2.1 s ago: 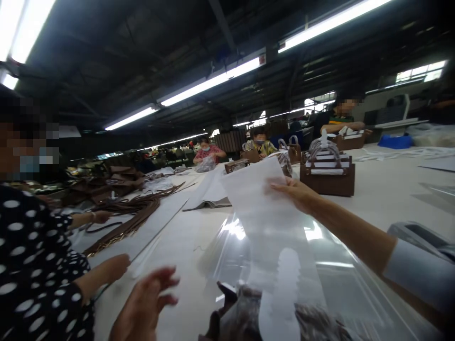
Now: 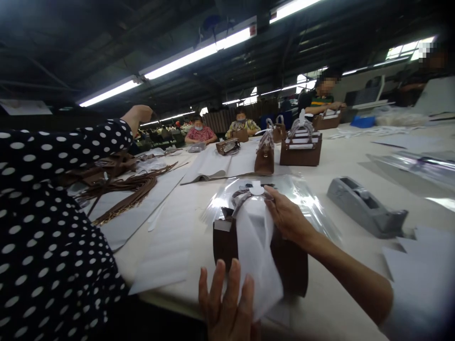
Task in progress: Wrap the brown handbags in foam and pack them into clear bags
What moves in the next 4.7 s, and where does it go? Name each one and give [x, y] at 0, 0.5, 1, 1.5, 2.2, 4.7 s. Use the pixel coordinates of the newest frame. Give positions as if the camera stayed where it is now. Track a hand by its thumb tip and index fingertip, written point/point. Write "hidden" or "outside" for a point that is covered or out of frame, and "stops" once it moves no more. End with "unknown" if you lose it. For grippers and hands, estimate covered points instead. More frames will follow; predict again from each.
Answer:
brown handbag: [262, 254] [260, 250] [298, 263] [290, 258] stops
white foam sheet: [256, 251] [259, 226] [299, 268] [280, 271] [293, 249] [282, 249]
left hand: [254, 310]/[252, 286] [243, 292]/[248, 287] [286, 262]/[287, 267] [282, 190]/[272, 174] [303, 257]/[311, 240] [324, 297]/[332, 288]
right hand: [267, 201]/[264, 190] [267, 190]/[266, 191] [285, 201]/[283, 196] [306, 315]/[283, 266] [322, 267]/[318, 243] [398, 218]/[412, 226]

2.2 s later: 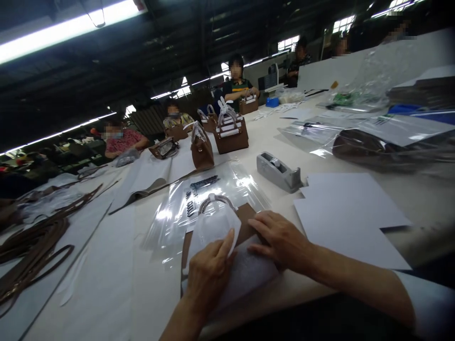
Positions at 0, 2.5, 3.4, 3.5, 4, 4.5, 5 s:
white foam sheet: [222, 248] [218, 250] [214, 262] [213, 263] [215, 261] [215, 261] [222, 262]
piece of clear tape: hidden [297, 180] [265, 273] [263, 270] hidden hidden hidden
left hand: [232, 252]/[234, 231] [253, 279]/[257, 267] [254, 282]/[261, 274] [255, 282]/[261, 272] [263, 272]/[261, 272] [225, 311]/[223, 298] [193, 304]/[187, 289]
right hand: [247, 253]/[242, 230] [291, 180]/[299, 183] [267, 273]/[273, 257] [267, 273]/[279, 259] [288, 268]/[291, 267] [212, 269]/[207, 238] [200, 270]/[187, 265]

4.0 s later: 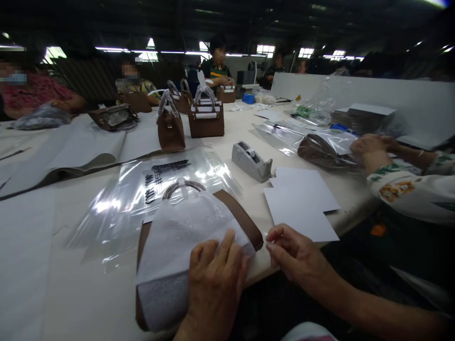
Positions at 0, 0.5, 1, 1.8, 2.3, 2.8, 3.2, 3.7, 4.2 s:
brown handbag: [193, 251] [193, 251] [193, 251] [193, 251] [193, 251] [193, 251] [202, 245] [199, 246] [197, 247]
white foam sheet: [186, 251] [188, 250] [197, 251] [191, 245] [190, 244] [195, 239] [199, 246] [198, 247] [197, 249]
left hand: [241, 256]/[239, 256] [198, 306]/[197, 292] [153, 309]/[144, 291] [157, 274]/[145, 272] [162, 323]/[160, 299] [157, 325]/[162, 302] [155, 329]/[165, 298] [152, 331]/[164, 304] [158, 322]/[162, 295]
right hand: [266, 248]/[267, 248] [186, 260]/[177, 224] [166, 264]/[147, 260] [183, 300]/[159, 309] [176, 311]/[162, 311] [176, 302]/[163, 302] [247, 245]/[239, 222] [247, 223]/[239, 210] [255, 267]/[258, 255]

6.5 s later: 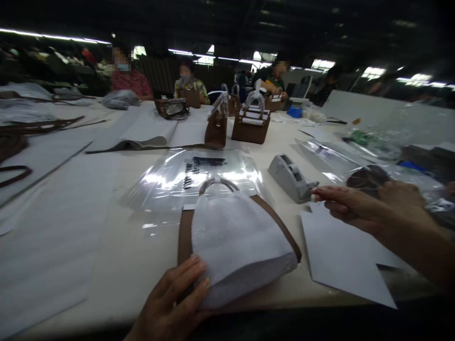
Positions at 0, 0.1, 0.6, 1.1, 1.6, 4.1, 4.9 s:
brown handbag: [236, 246] [236, 246] [236, 246] [236, 246] [236, 246] [391, 239] [306, 214]
white foam sheet: [238, 246] [238, 244] [243, 237] [244, 238] [244, 246] [407, 250] [304, 211]
clear plastic bag with black print: [196, 178] [196, 178] [196, 178] [196, 178] [196, 178] [196, 194] [188, 196]
piece of clear tape: [313, 197] [286, 217] [206, 286] [209, 289] [217, 320] hidden hidden
left hand: [200, 309]/[207, 292] [199, 310]/[205, 292] [204, 322]/[202, 294] [203, 321]/[204, 295] [195, 312]/[216, 301] [198, 222]/[192, 225] [207, 227]/[202, 227]
right hand: [310, 197]/[306, 203] [296, 215]/[287, 221] [211, 278]/[212, 305] [204, 299]/[210, 290] [241, 315]/[250, 326] [388, 156]/[399, 160] [306, 151]/[305, 152]

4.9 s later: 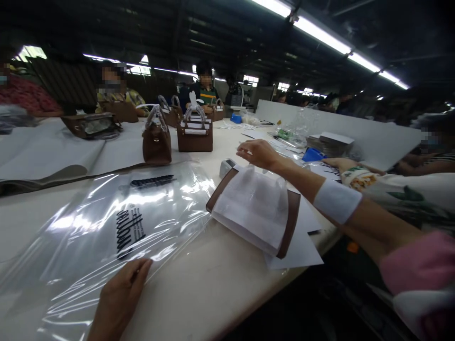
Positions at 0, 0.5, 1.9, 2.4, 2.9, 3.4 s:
clear plastic bag with black print: [128, 232] [124, 249] [110, 270] [118, 252] [119, 250] [131, 245]
left hand: [153, 266]/[149, 267] [156, 267]/[150, 282] outside [141, 326]/[142, 293] [129, 312]/[138, 304] [101, 294]/[105, 304]
right hand: [238, 156]/[239, 156] [175, 265]/[167, 264] [181, 324]/[164, 286] [155, 311]/[147, 292] [164, 269]/[171, 270] [156, 315]/[159, 305]

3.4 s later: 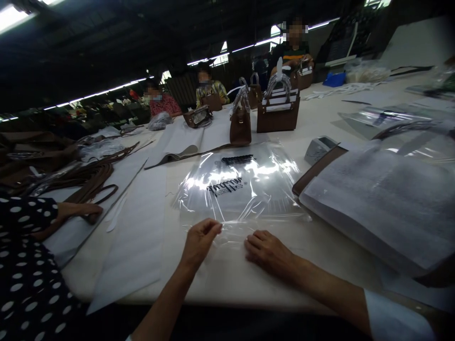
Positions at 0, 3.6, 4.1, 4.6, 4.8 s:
brown handbag: [384, 208] hidden [311, 246] [273, 218] [267, 215]
white foam sheet: [384, 208] hidden [313, 240] [274, 214] [270, 210]
clear plastic bag with black print: [235, 199] [227, 210] [241, 218] [250, 205] [252, 203]
left hand: [220, 223]/[220, 230] [256, 218]/[258, 223] [284, 251]/[289, 251] [305, 246]/[310, 247] [276, 270]/[251, 240]

